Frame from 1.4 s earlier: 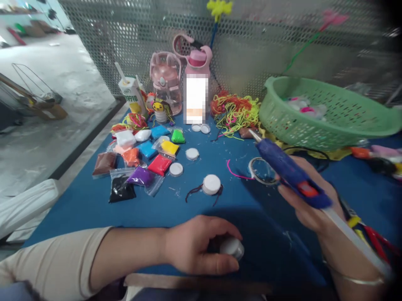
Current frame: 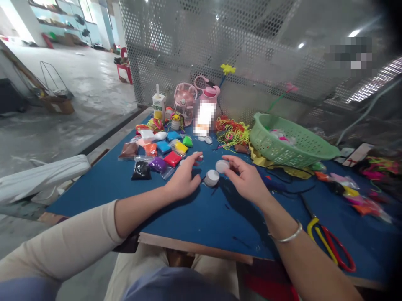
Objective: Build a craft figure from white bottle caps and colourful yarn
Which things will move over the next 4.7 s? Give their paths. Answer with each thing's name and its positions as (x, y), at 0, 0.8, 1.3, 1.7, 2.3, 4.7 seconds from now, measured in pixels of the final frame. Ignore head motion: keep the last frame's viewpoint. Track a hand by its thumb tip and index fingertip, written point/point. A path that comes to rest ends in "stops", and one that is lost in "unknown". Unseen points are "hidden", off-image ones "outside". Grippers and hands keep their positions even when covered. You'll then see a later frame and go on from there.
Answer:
blue hot glue gun: (274, 185) (274, 185) (274, 185) (274, 185) (274, 185) (272, 194)
stack of white bottle caps with black yarn: (212, 178) (212, 178) (214, 177) (222, 185) (222, 186) (214, 170)
round white bottle cap piece: (222, 166) (216, 171) (218, 168) (234, 171) (233, 173) (219, 155)
left hand: (199, 176)/(204, 155) (201, 181)/(204, 161) (219, 186)/(214, 171) (230, 193)/(222, 182) (228, 193)/(223, 181) (218, 175)/(215, 167)
right hand: (224, 168)/(222, 159) (220, 173)/(214, 166) (238, 160)/(235, 150) (244, 167)/(238, 159) (242, 178)/(243, 161) (265, 200)/(261, 182)

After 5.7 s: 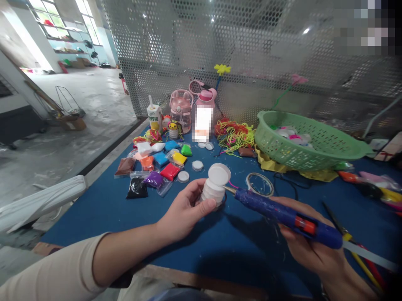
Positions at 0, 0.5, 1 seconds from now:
left hand: (217, 200)/(216, 186) (211, 196)/(220, 195) (215, 202)/(217, 190)

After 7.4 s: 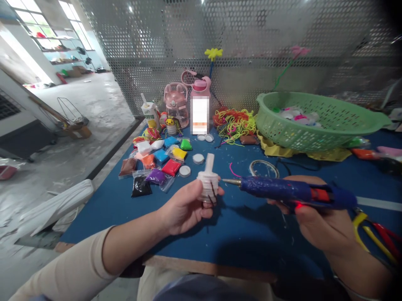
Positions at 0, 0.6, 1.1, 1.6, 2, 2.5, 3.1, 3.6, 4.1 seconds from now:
blue hot glue gun: (296, 192) (290, 191) (296, 168) (278, 155) (269, 160) (270, 162) (270, 164) (269, 167) (278, 165)
stack of white bottle caps with black yarn: (208, 188) (219, 200) (212, 185) (220, 177) stops
round white bottle cap piece: (209, 163) (219, 173) (207, 163) (221, 168) stops
left hand: (203, 179)/(219, 181) (216, 202)/(228, 199) (208, 182)/(219, 180) (223, 189)/(221, 162) (218, 189)/(217, 168) (286, 196)/(282, 213) (238, 224)/(240, 223) (229, 214)/(231, 226) (226, 187)/(213, 162)
right hand: (291, 203)/(284, 182) (291, 204)/(279, 183) (289, 182)/(288, 162) (268, 167)/(276, 151) (267, 172)/(270, 155) (266, 176)/(267, 164) (282, 172)/(271, 161) (285, 165)/(277, 152) (236, 163)/(222, 156)

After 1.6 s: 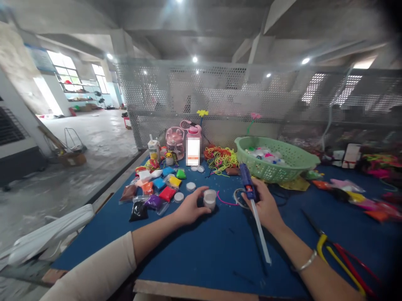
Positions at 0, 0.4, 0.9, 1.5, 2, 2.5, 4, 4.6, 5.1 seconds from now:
blue hot glue gun: (247, 182) (241, 186) (242, 187) (251, 192) (249, 194) (258, 196) stops
stack of white bottle caps with black yarn: (209, 201) (208, 200) (208, 200) (208, 200) (208, 200) (208, 200) (196, 204) stops
left hand: (212, 212)/(210, 189) (207, 209)/(206, 192) (251, 211)/(254, 228) (222, 239)/(225, 241) (214, 228)/(217, 242) (214, 210)/(204, 189) (201, 203)/(200, 198) (202, 201)/(200, 197) (198, 199)/(199, 194)
right hand: (244, 192)/(247, 180) (244, 196)/(244, 183) (244, 200)/(242, 190) (261, 199)/(251, 189) (260, 192)/(253, 182) (219, 187)/(209, 182) (221, 215)/(213, 184) (221, 214)/(213, 184) (218, 208)/(213, 185)

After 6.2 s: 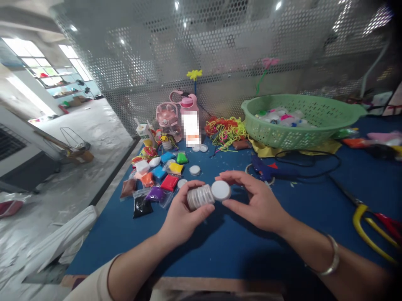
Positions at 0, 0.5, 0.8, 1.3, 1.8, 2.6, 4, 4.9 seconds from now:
left hand: (215, 205)/(204, 187) (212, 206)/(201, 185) (209, 204)/(199, 185) (214, 210)/(202, 187) (214, 213)/(203, 189) (216, 215)/(204, 191) (216, 217)/(204, 192) (217, 218)/(201, 190)
right hand: (224, 201)/(220, 177) (228, 205)/(224, 169) (231, 202)/(225, 171) (225, 202)/(218, 178) (225, 202)/(220, 180) (225, 204)/(220, 182) stops

